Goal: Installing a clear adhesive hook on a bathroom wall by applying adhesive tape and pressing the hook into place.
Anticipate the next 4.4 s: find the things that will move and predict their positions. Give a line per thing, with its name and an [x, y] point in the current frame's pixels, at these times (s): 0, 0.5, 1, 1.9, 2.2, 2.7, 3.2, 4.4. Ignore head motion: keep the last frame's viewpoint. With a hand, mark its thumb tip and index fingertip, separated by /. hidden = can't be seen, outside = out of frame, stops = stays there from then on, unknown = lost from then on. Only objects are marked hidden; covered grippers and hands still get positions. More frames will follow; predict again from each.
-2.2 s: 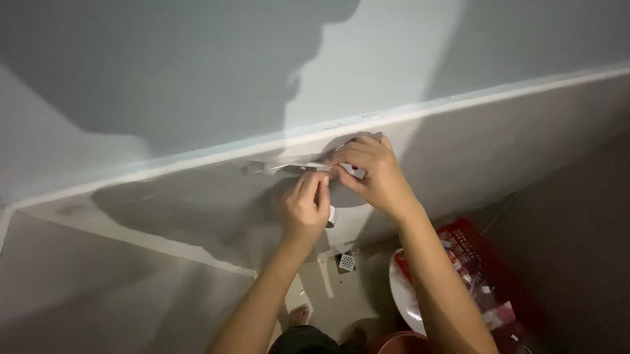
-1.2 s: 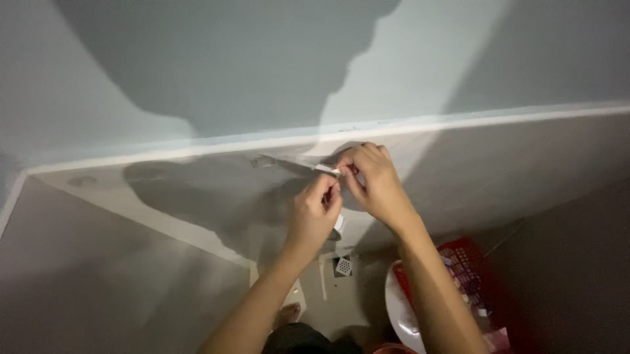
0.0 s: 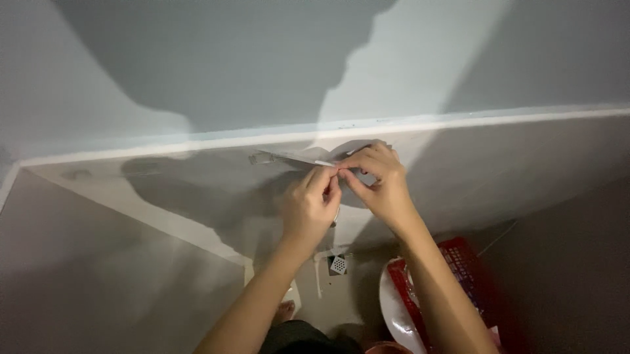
white tape roll: [336, 216] [333, 212] [334, 214] [331, 229] [343, 220] [327, 239] [314, 241] [296, 226]
clear adhesive hook strip: [293, 160] [297, 159] [298, 159] [301, 169] [301, 165] [309, 162] [322, 169] [327, 169]
white tape backing scrap: [324, 163] [327, 162] [330, 163] [340, 158] [374, 169] [408, 173] hidden hidden
left hand: [335, 179]/[335, 172] [337, 176]/[336, 171] [337, 177]/[335, 172] [334, 195]/[331, 194] [344, 178]/[338, 177] [338, 192]/[338, 187] [333, 194]/[346, 159] [349, 204]/[346, 164]
right hand: [340, 174]/[340, 166] [345, 169]/[342, 161] [345, 169]/[346, 163] [358, 158]/[363, 153] [391, 166]/[399, 166] [407, 177]/[421, 172] [358, 195]/[354, 164] [358, 202]/[379, 168]

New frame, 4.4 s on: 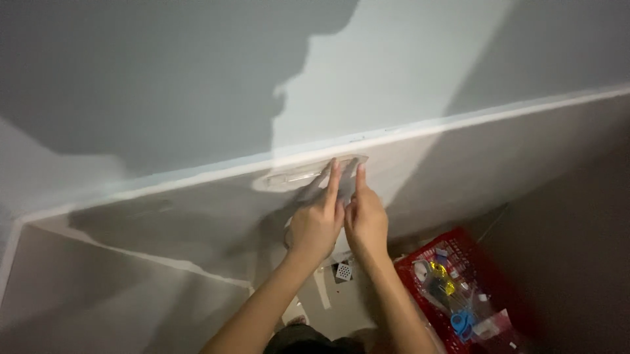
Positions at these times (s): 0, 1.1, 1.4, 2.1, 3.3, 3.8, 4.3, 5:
white tape roll: [289, 232] [285, 237] [261, 237] [278, 238] [289, 241] [290, 240] [339, 294] [382, 342]
clear adhesive hook strip: [313, 172] [311, 183] [315, 168] [321, 175] [313, 173] [311, 185] [313, 173] [313, 173]
white tape backing scrap: hidden hidden hidden hidden hidden hidden [392, 232] [445, 342]
left hand: [340, 204]/[332, 166] [331, 203]/[338, 170] [301, 203]/[309, 166] [316, 214]/[322, 167] [332, 212]/[338, 172] [334, 211]/[336, 175] [365, 228]/[345, 187] [388, 304]/[387, 312]
right hand: [348, 201]/[364, 166] [352, 203]/[356, 170] [339, 199]/[350, 157] [339, 205]/[346, 169] [350, 210]/[355, 168] [352, 209]/[355, 168] [403, 219]/[434, 191] [454, 345]/[454, 343]

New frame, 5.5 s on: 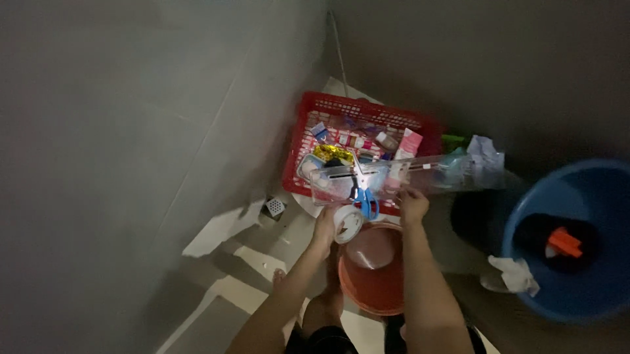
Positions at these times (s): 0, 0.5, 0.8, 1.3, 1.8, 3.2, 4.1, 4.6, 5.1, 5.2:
white tape roll: [345, 224] [332, 226] [248, 260] outside outside [321, 221] [313, 294] [314, 289] [328, 222] [333, 211]
blue-handled scissors: [364, 195] [364, 195] [364, 195] [364, 195] [364, 195] [363, 192] [388, 258] [392, 254] [388, 211] [383, 205]
left hand: [331, 207]/[341, 207] [324, 213]/[324, 185] [265, 227]/[248, 201] outside outside [328, 232]/[322, 191] [318, 287]/[335, 232] [318, 280]/[332, 233] [329, 218]/[295, 177] [333, 206]/[297, 175]
right hand: [402, 188]/[401, 185] [351, 216]/[343, 191] [282, 266]/[279, 220] outside/[112, 325] outside/[42, 348] [363, 209]/[375, 189] [401, 274]/[390, 247] [408, 271]/[396, 250] [386, 219]/[399, 218] [382, 218]/[395, 213]

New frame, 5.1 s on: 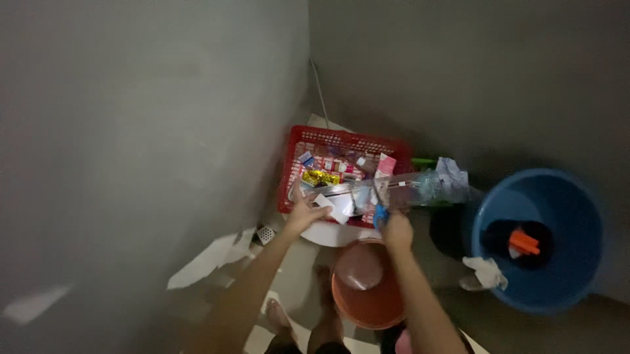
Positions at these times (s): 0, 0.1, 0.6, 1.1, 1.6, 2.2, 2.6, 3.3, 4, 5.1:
white tape roll: [331, 207] [334, 200] [349, 183] [337, 194] stops
blue-handled scissors: [380, 208] [375, 204] [372, 190] [372, 193] [341, 232] stops
small white-backed tape piece: hidden hidden hidden hidden [253, 243] [86, 336] [81, 305] [42, 208] [13, 254] outside
left hand: [330, 210]/[300, 179] [333, 203]/[301, 179] [355, 204]/[330, 174] [330, 206]/[318, 196] [213, 264]/[251, 241] [81, 346]/outside [61, 326]/[21, 319] outside outside outside
right hand: [378, 216]/[389, 214] [375, 215]/[385, 210] [369, 205]/[380, 196] [369, 209]/[384, 189] [267, 245]/[259, 242] [102, 325]/[98, 315] [81, 305]/[84, 303] [53, 211]/[61, 204] [31, 255]/[36, 250] outside

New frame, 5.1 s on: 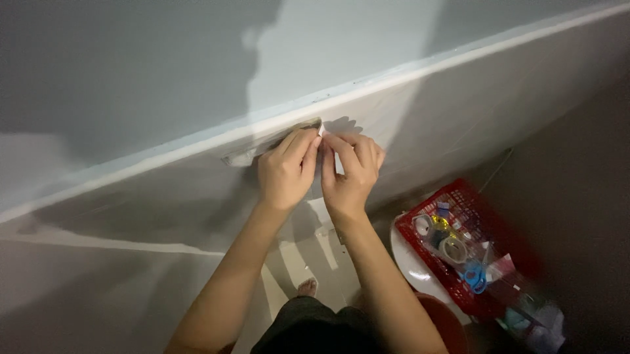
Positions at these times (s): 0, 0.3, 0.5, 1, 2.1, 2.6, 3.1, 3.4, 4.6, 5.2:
left hand: [317, 138]/[316, 133] [316, 139]/[315, 134] [317, 139]/[316, 134] [312, 132]/[312, 128] [313, 133]/[312, 132] [312, 135]/[311, 134] [312, 135]/[318, 133] [307, 137]/[315, 138] [289, 157]/[299, 156] [321, 173]/[328, 169]
right hand: [326, 143]/[325, 136] [327, 144]/[325, 136] [325, 145]/[324, 137] [329, 138]/[321, 125] [318, 153]/[320, 136] [320, 147]/[329, 126] [335, 129]/[337, 131] [335, 132]/[340, 129] [337, 121]/[348, 134] [333, 127]/[341, 133]

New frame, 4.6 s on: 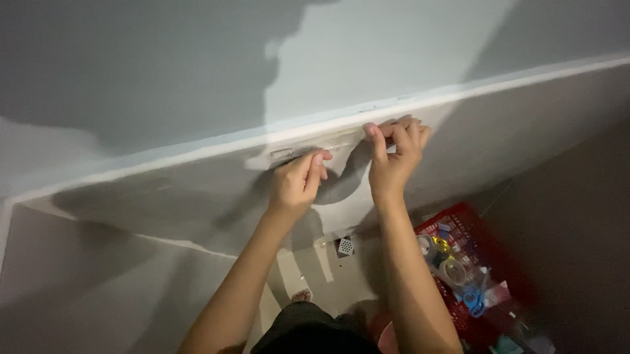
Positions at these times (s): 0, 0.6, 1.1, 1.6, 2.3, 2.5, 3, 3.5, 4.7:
white tape roll: [453, 271] [453, 271] [453, 271] [453, 271] [433, 248] [450, 238] [510, 240] [506, 267] [373, 204]
left hand: [319, 155]/[327, 155] [348, 173]/[353, 170] [353, 188]/[361, 180] [386, 256]/[388, 251] [378, 266]/[388, 257] [389, 270]/[398, 247] [429, 289]/[454, 258] [426, 296]/[454, 266] [370, 216]/[368, 193]
right hand: [368, 126]/[377, 139] [363, 131]/[370, 137] [383, 171]/[378, 177] [426, 280]/[428, 281] [395, 264]/[393, 265] [411, 261]/[412, 253] [442, 277]/[452, 267] [440, 289]/[451, 281] [369, 228]/[388, 209]

